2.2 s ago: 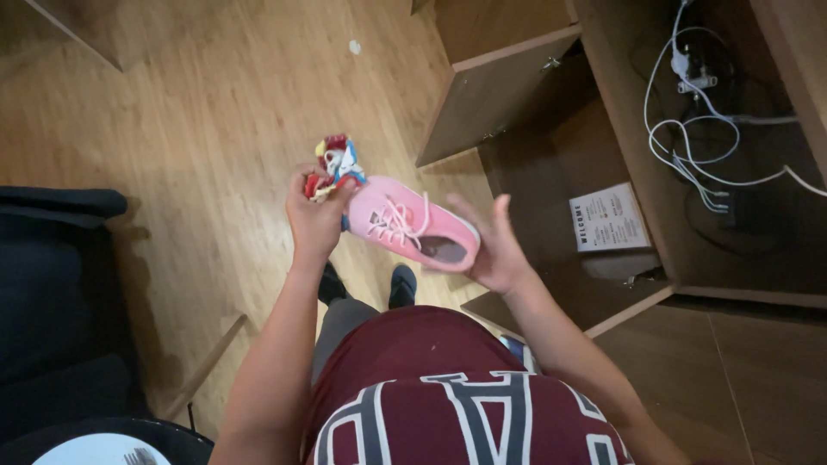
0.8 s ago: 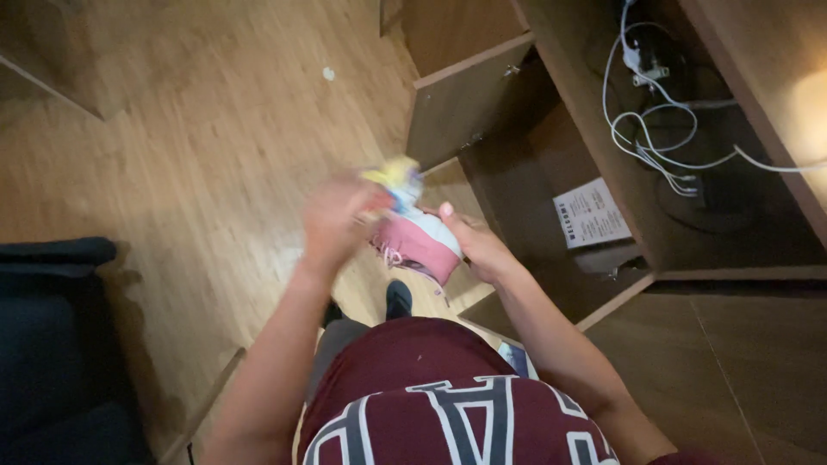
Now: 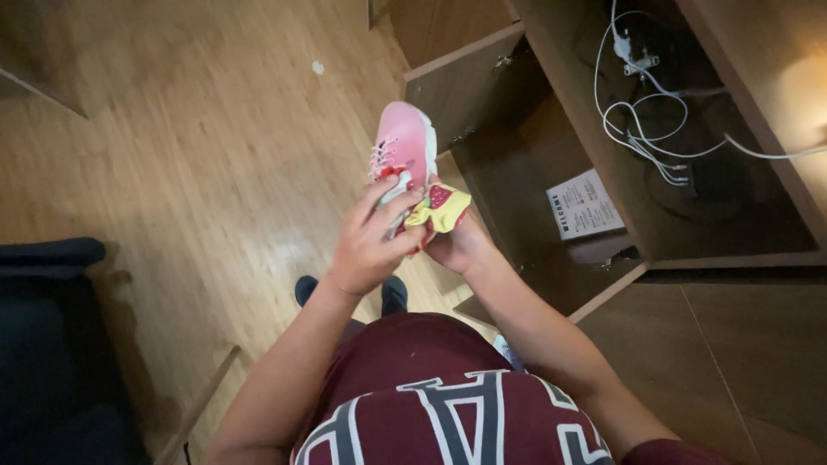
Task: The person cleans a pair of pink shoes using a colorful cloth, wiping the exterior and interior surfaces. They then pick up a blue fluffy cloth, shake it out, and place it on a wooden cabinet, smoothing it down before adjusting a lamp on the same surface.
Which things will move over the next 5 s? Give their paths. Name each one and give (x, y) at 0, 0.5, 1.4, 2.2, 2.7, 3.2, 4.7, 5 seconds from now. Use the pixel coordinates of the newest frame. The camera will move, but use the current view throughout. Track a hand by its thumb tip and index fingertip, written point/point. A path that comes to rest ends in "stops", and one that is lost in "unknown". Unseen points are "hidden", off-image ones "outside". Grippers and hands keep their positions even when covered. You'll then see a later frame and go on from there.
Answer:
pink sneaker: (407, 161) (401, 171) (209, 201) (147, 255) (131, 217) (135, 185) (88, 95) (72, 80)
colorful cartoon-print cloth: (424, 203) (335, 187) (232, 253) (17, 262) outside (39, 184) (1, 79) outside
left hand: (422, 227)/(425, 226) (344, 210)/(336, 208) (261, 268)/(237, 272) (66, 267)/(50, 249) outside (66, 183)/(13, 184) (36, 93)/outside outside
right hand: (436, 185)/(418, 190) (433, 155)/(401, 175) (267, 181)/(244, 199) (198, 262)/(147, 215) (195, 204)/(112, 175) (161, 157)/(86, 155) (94, 102)/(89, 104) (103, 104)/(101, 114)

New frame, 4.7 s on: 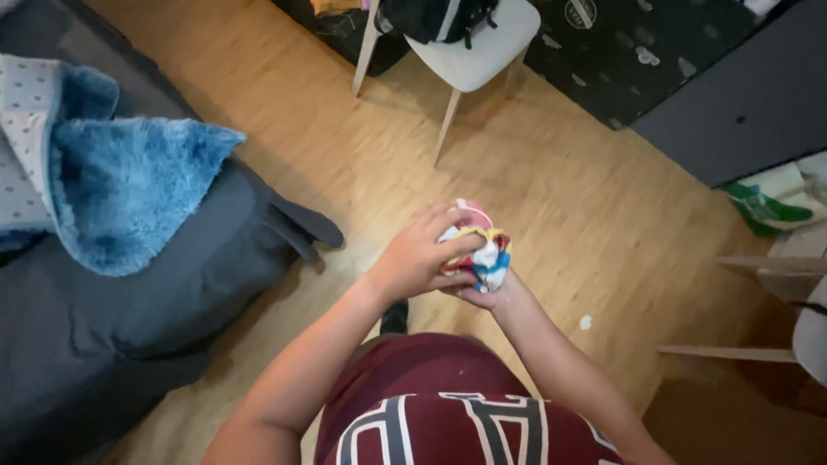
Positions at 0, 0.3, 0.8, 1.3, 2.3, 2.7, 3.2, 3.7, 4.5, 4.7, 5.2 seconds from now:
pink sneaker: (470, 225) (471, 193) (507, 149) (549, 147) (723, 116) (683, 75) (679, 12) outside outside outside outside
colorful cartoon-print cloth: (478, 257) (472, 212) (501, 179) (491, 119) (599, 162) (663, 118) (576, 52) (610, 9) (584, 29) (591, 21) (589, 30)
left hand: (483, 279)/(486, 241) (463, 211)/(457, 226) (501, 168)/(488, 167) (489, 103)/(479, 109) (617, 152)/(612, 156) (634, 108)/(635, 104) (583, 57)/(591, 35) outside outside/(585, 0) outside (598, 34)/(592, 11)
right hand: (469, 233)/(463, 227) (467, 227)/(457, 226) (506, 195)/(499, 198) (550, 173)/(536, 175) (697, 160)/(708, 142) (664, 122)/(658, 113) (660, 57)/(656, 43) outside outside outside (653, 5)/(656, 0)

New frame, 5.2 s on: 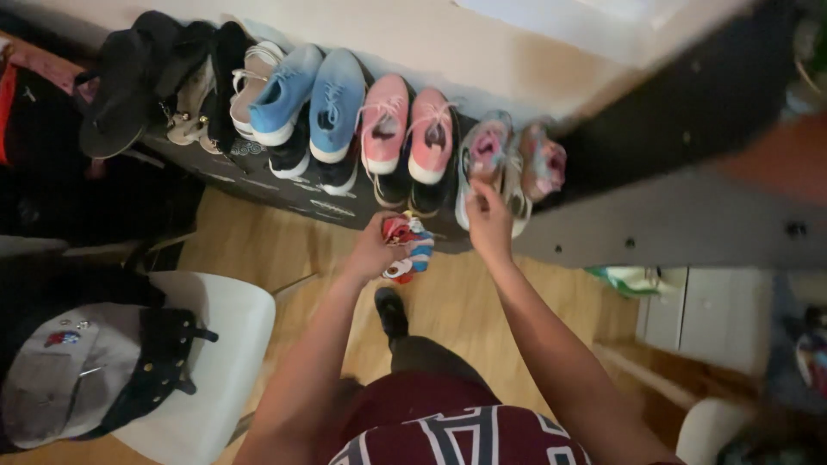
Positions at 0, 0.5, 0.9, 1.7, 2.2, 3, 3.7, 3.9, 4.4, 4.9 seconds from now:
colorful cartoon-print cloth: (407, 247) (476, 353) outside outside outside outside outside outside outside outside
left hand: (418, 253)/(404, 218) (469, 335)/(466, 327) outside outside outside outside outside outside outside outside
right hand: (469, 200)/(473, 185) (530, 371)/(537, 349) outside outside outside outside outside outside outside outside

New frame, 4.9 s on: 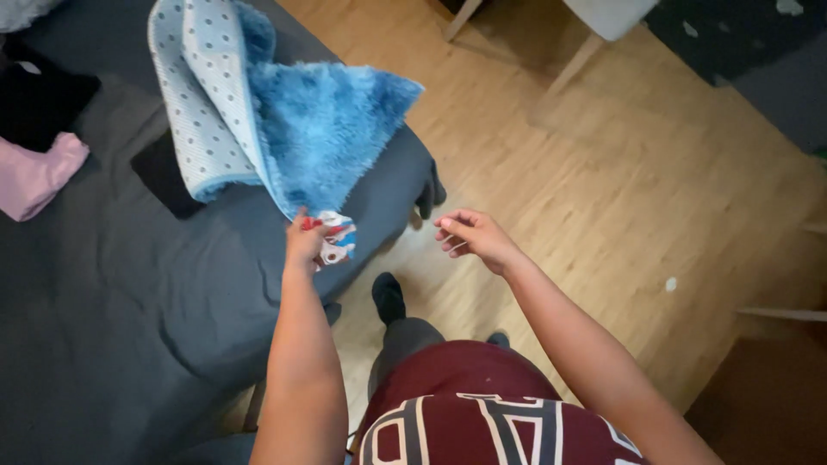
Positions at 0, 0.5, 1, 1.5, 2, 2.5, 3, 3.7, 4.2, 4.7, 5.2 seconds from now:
colorful cartoon-print cloth: (332, 239) (463, 256) (397, 100) (451, 67) (435, 264) (706, 228) (578, 226) (529, 127) (552, 205) (773, 405) (802, 452)
blue fluffy mat: (278, 114) (351, 129) (400, 139) (484, 125) (639, 190) (665, 264) (736, 252) (664, 234) (782, 304) (826, 416) (789, 451)
left hand: (334, 232)/(308, 208) (462, 254)/(461, 245) (371, 117)/(413, 37) (456, 59)/(448, 51) (450, 266)/(453, 267) (670, 273)/(700, 251) (560, 233)/(557, 233) (526, 152)/(532, 128) (537, 218)/(540, 210) (758, 411)/outside (825, 457)/outside
right hand: (444, 221)/(439, 222) (467, 165)/(454, 173) (522, 172)/(511, 151) (642, 125)/(625, 123) (765, 216)/(732, 200) (714, 214)/(685, 189) (823, 247)/(783, 204) (776, 259)/(745, 234) outside/(806, 268) outside/(821, 377) outside

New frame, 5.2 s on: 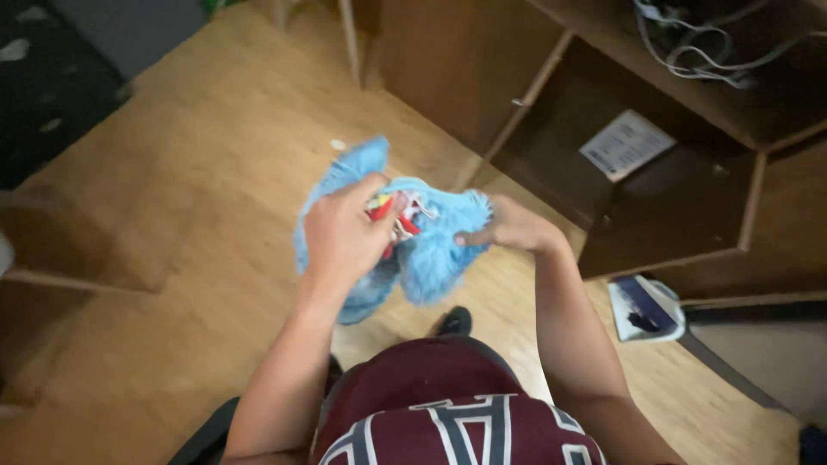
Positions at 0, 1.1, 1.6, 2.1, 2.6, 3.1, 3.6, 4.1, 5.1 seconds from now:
colorful cartoon-print cloth: (399, 216) (405, 156) (443, 130) (566, 167) (738, 79) outside outside (806, 37) (543, 183)
blue fluffy mat: (394, 232) (438, 187) (445, 134) (609, 151) (750, 91) outside outside outside (551, 159)
left hand: (400, 203)/(388, 191) (387, 118)/(394, 107) (440, 122)/(449, 65) (591, 154)/(577, 130) (763, 60)/(770, 39) outside outside outside (533, 160)/(525, 148)
right hand: (456, 249)/(461, 229) (491, 223)/(498, 190) (558, 143)/(553, 147) (615, 121)/(617, 107) outside outside outside outside (691, 21)/(688, 27)

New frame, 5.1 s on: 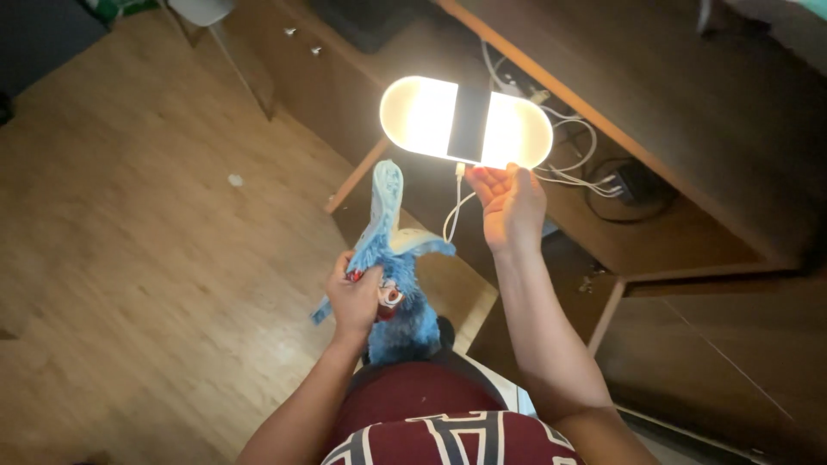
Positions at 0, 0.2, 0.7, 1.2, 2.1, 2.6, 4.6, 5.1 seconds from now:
colorful cartoon-print cloth: (384, 294) (379, 293) (371, 280) (374, 270) (375, 255) (380, 257) outside outside
blue fluffy mat: (394, 271) (384, 268) (374, 251) (374, 238) (377, 223) (385, 223) (537, 76) (515, 90)
glowing oval lamp: (468, 123) (454, 134) (447, 105) (457, 105) (463, 78) (459, 65) hidden hidden
left hand: (377, 270)/(368, 259) (371, 269)/(362, 256) (362, 256)/(355, 246) (364, 249)/(357, 232) (371, 239)/(365, 220) (374, 241)/(367, 223) outside outside
right hand: (512, 163)/(512, 166) (488, 167)/(490, 172) (462, 143)/(460, 140) (467, 139)/(465, 139) (473, 116)/(471, 118) (460, 115)/(462, 117) (731, 19)/(747, 6) (616, 34)/outside

